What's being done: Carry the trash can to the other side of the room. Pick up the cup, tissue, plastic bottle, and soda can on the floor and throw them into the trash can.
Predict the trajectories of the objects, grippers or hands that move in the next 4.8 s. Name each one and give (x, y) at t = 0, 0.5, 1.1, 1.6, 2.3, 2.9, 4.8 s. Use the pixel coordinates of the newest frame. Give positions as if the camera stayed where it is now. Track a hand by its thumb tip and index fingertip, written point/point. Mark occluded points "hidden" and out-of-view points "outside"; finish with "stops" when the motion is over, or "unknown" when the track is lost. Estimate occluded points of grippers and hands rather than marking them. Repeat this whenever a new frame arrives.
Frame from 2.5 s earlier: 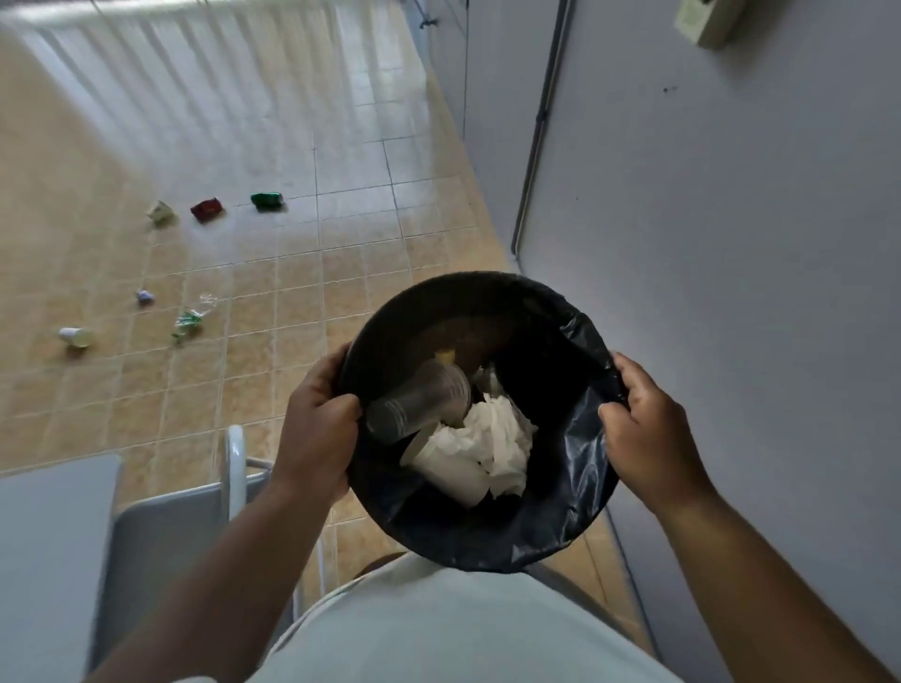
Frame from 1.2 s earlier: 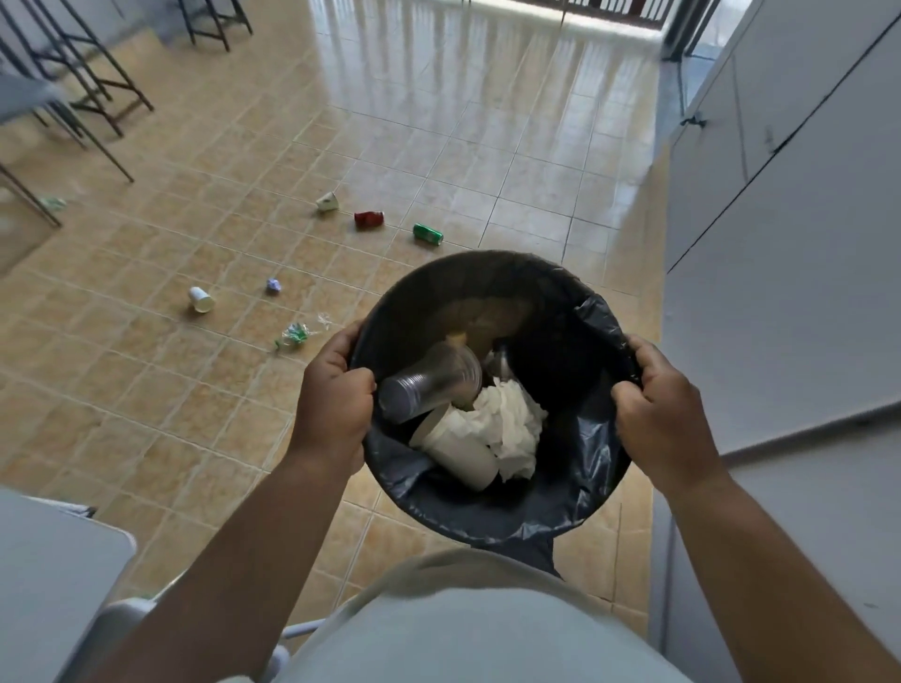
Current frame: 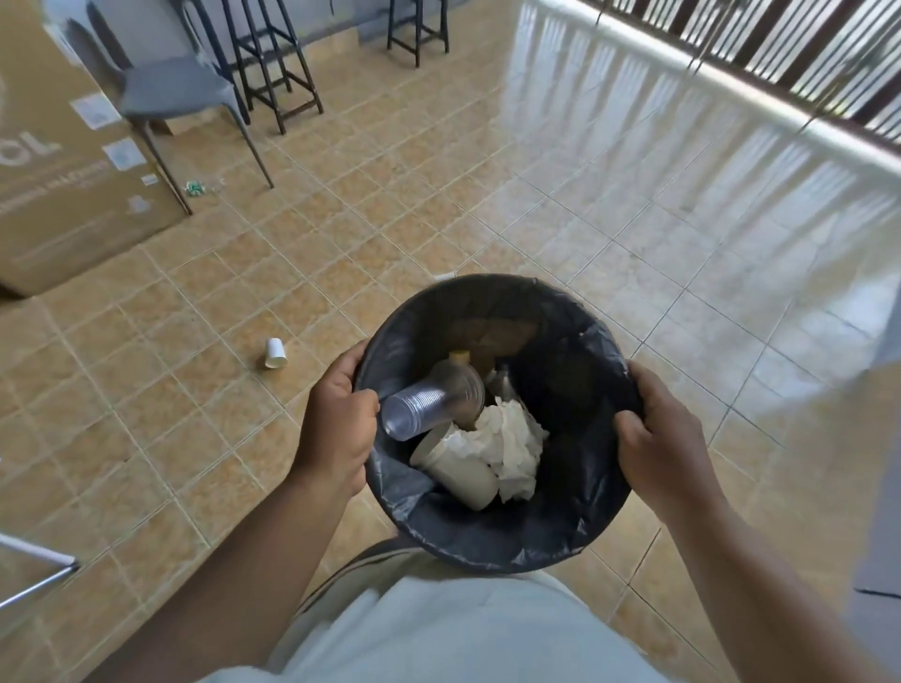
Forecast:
black-lined trash can: (496, 423) (444, 287) (380, 290) (260, 405) (233, 431) (240, 434) (245, 432)
left hand: (371, 409)/(390, 344) (339, 300)/(346, 237) (315, 360)/(276, 313) (196, 469)/(158, 437) (204, 475)/(187, 454) (203, 476)/(173, 466) (229, 445)/(195, 453)
right hand: (630, 419)/(604, 362) (547, 275)/(523, 236) (441, 231)/(407, 214) (317, 340)/(290, 326) (266, 384)/(242, 376) (266, 391)/(245, 382) (272, 363)/(263, 353)

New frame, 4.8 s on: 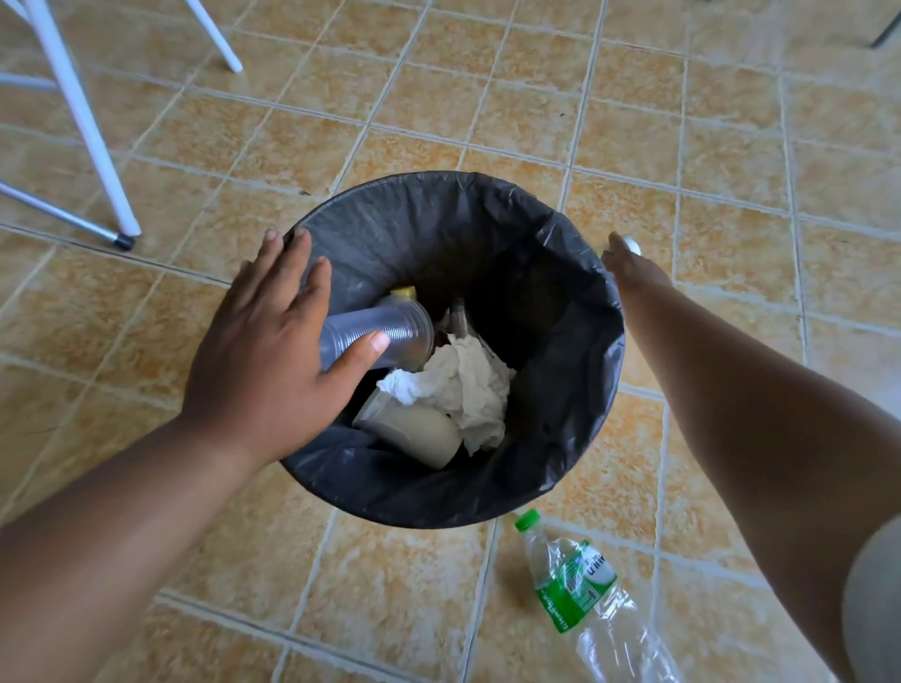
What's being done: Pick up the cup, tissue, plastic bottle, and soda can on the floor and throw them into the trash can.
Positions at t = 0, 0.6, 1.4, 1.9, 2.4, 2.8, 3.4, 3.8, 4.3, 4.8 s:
black-lined trash can: (443, 348) (443, 348) (443, 348) (486, 346) (577, 338) (589, 341) (596, 344) stops
plain white paper cup: (629, 248) (583, 138) (457, 400) (501, 402) (571, 390) stops
crumpled white tissue: (738, 442) (738, 442) (738, 442) (738, 442) (738, 442) (738, 442) (738, 442) (738, 442) (747, 457) (746, 416)
left hand: (374, 332)/(315, 261) (376, 335)/(314, 254) (358, 317)/(302, 243) (409, 320)/(357, 244) (496, 297)/(446, 230) (512, 306)/(454, 234) (515, 305)/(465, 228) stops
right hand: (614, 275)/(618, 241) (556, 133)/(656, 36) (559, 281)/(573, 210) (643, 287)/(611, 215) (732, 296)/(698, 225) (742, 290)/(713, 218) (779, 261)/(749, 240) (719, 449)/(724, 405) (761, 437)/(754, 437) (762, 408)/(741, 401)

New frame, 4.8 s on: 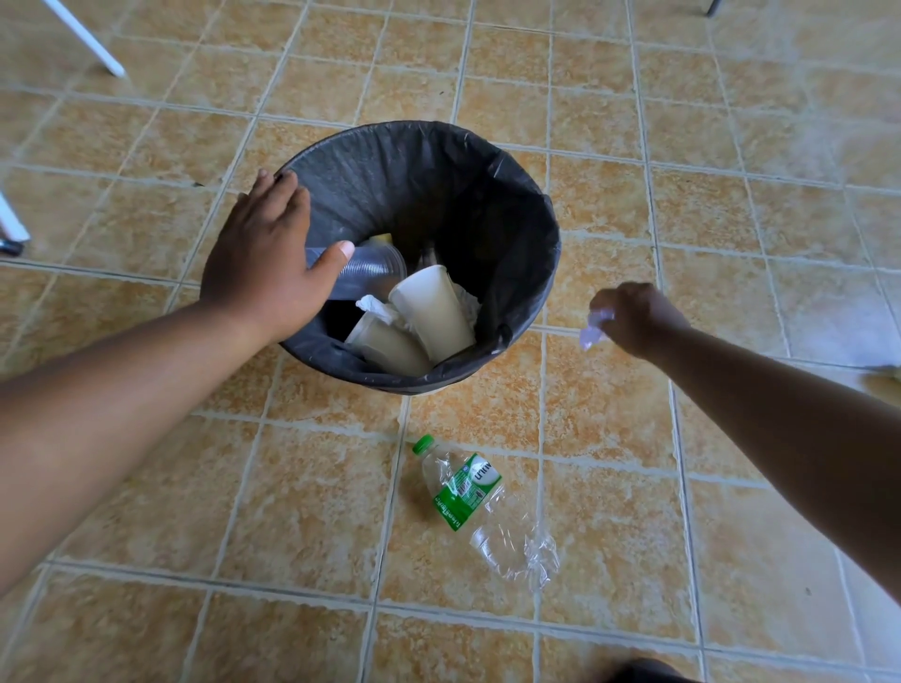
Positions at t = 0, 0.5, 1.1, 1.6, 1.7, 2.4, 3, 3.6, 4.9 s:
black-lined trash can: (410, 255) (410, 255) (410, 255) (410, 255) (410, 255) (410, 255) (410, 255) (410, 255) (484, 250)
plain white paper cup: (432, 313) (432, 313) (432, 313) (432, 313) (432, 313) (432, 313) (432, 313) (432, 313) (483, 316)
crumpled white tissue: (595, 328) (464, 191) (462, 270) (462, 270) (462, 270) (462, 270) hidden hidden (534, 262)
clear plastic bottle with green label: (486, 510) (486, 510) (486, 510) (486, 510) (486, 510) (481, 504) (419, 306) (432, 258) (471, 275)
left hand: (341, 237)/(294, 178) (341, 238)/(293, 179) (340, 240)/(295, 182) (340, 238)/(293, 181) (341, 240)/(294, 181) (342, 242)/(294, 183) (329, 234)/(295, 209) (335, 235)/(295, 182) (338, 228)/(338, 153)
right hand: (606, 319)/(591, 316) (490, 173)/(478, 152) (462, 229)/(454, 208) (417, 518)/(411, 477) (449, 514)/(434, 435) (452, 483)/(436, 445) (412, 248)/(393, 187) (437, 210)/(451, 200) (632, 224)/(598, 151)

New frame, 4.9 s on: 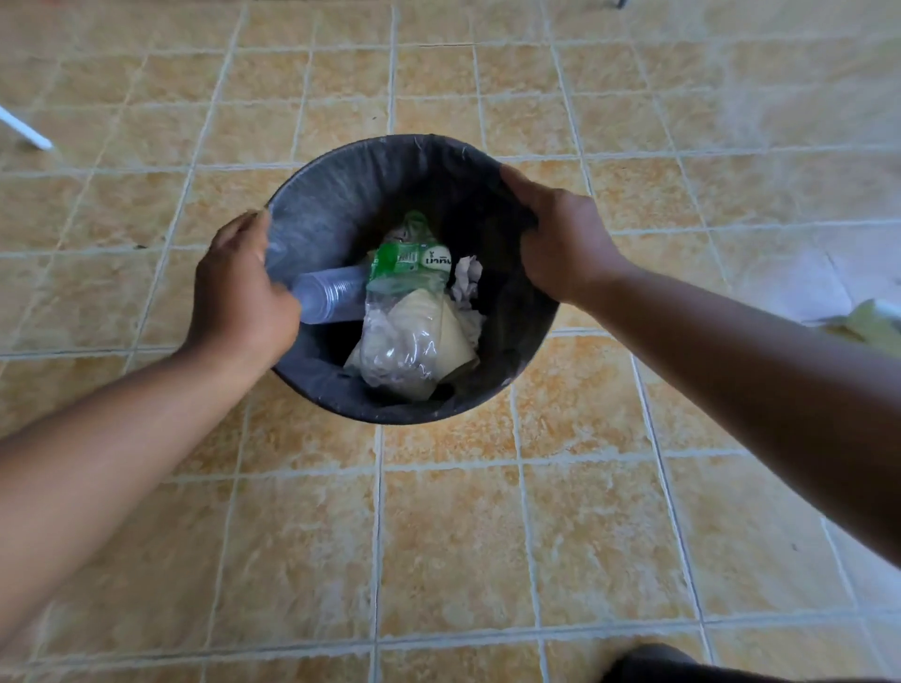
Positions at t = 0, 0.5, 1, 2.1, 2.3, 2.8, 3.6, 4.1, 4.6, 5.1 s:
black-lined trash can: (412, 277) (788, 287) outside outside stops
plain white paper cup: (429, 338) (730, 358) (858, 364) (837, 330) (844, 328) stops
crumpled white tissue: (466, 280) (810, 308) outside outside outside outside outside outside outside hidden
clear plastic bottle with green label: (405, 303) (729, 308) (862, 313) (828, 282) (828, 282) (826, 280) (808, 287) stops
white paper cup with small mark: (876, 325) (876, 325) (876, 325) (876, 325) (876, 325) (876, 325) (876, 325) outside outside outside
left hand: (263, 280)/(252, 207) (606, 233)/(624, 168) (763, 222)/(787, 166) (813, 205)/(837, 132) (827, 204)/(845, 132) (872, 192)/(872, 134) outside/(871, 147) (887, 205)/(884, 142) (896, 204)/(885, 139) (887, 203)/(889, 137)
right hand: (550, 229)/(507, 164) outside outside outside outside outside outside outside outside outside

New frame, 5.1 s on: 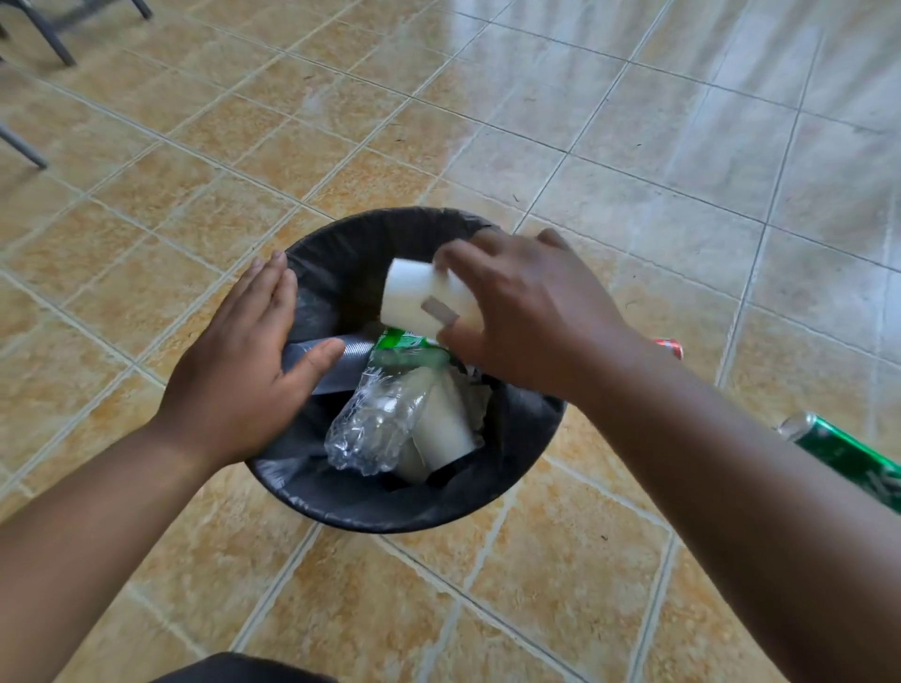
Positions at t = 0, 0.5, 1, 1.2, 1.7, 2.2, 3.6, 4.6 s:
black-lined trash can: (404, 369) (404, 369) (406, 367) (434, 331) (481, 281) (482, 281) (482, 281) (583, 296)
plain white paper cup: (439, 420) (439, 420) (444, 421) (465, 391) (493, 345) (488, 346) hidden (570, 371)
clear plastic bottle with green label: (389, 396) (389, 396) (391, 388) (419, 355) (459, 307) (458, 308) (458, 308) (527, 327)
white paper cup with small mark: (429, 299) (477, 313) (490, 314) (517, 291) (562, 250) (554, 242) (554, 242) (686, 272)
red Coca-Cola can: (666, 349) (666, 349) (666, 349) (666, 349) (666, 349) (632, 360) (497, 308) (609, 327)
left hand: (334, 339)/(287, 255) (338, 337)/(290, 257) (283, 326)/(287, 256) (324, 294)/(322, 228) (380, 242)/(373, 179) (396, 240)/(377, 179) (396, 234)/(377, 179) (445, 251)/(473, 182)
right hand: (433, 312)/(445, 263) (458, 302)/(494, 261) (555, 308)/(534, 242) (578, 277)/(557, 220) (597, 219)/(589, 196) (597, 369)/(599, 323) (463, 275)/(509, 259) (741, 272)/(728, 208)

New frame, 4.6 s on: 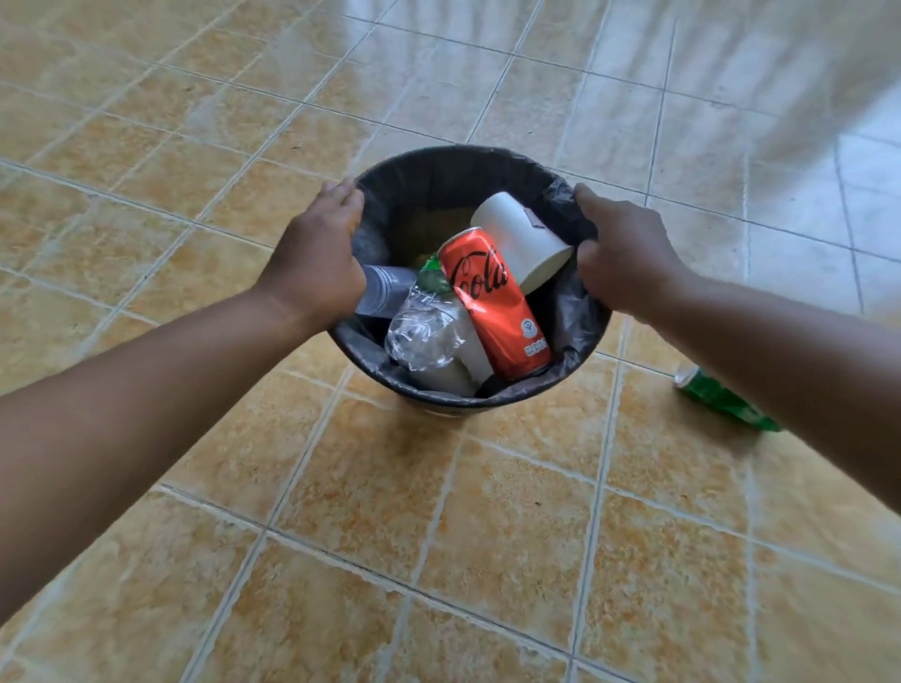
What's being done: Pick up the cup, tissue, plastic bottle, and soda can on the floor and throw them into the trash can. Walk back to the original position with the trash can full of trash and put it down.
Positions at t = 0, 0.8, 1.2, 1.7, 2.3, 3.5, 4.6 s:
black-lined trash can: (469, 279) (620, 295) (622, 295) (622, 295) (622, 295) (619, 294) outside
plain white paper cup: (472, 352) (610, 365) (611, 367) (611, 367) (611, 367) (614, 370) hidden
clear plastic bottle with green label: (427, 317) (564, 324) (562, 324) (562, 324) (562, 324) (567, 326) (467, 47)
white paper cup with small mark: (521, 242) (775, 270) (765, 280) (765, 280) (765, 280) (735, 268) hidden
red Coca-Cola can: (494, 304) (647, 321) (642, 322) (642, 322) (642, 322) (644, 322) outside
green Sprite can: (728, 399) (728, 399) (728, 386) (793, 278) (600, 224) (621, 216) outside
left hand: (326, 253)/(345, 181) (547, 248)/(527, 186) (552, 252)/(525, 183) (552, 250)/(526, 184) (566, 219)/(525, 175) (493, 251)/(491, 210) outside
right hand: (599, 239)/(583, 182) (798, 227)/(758, 241) (720, 397)/(737, 372) (775, 291)/(815, 267) (636, 225)/(610, 167) (759, 289)/(744, 227) outside

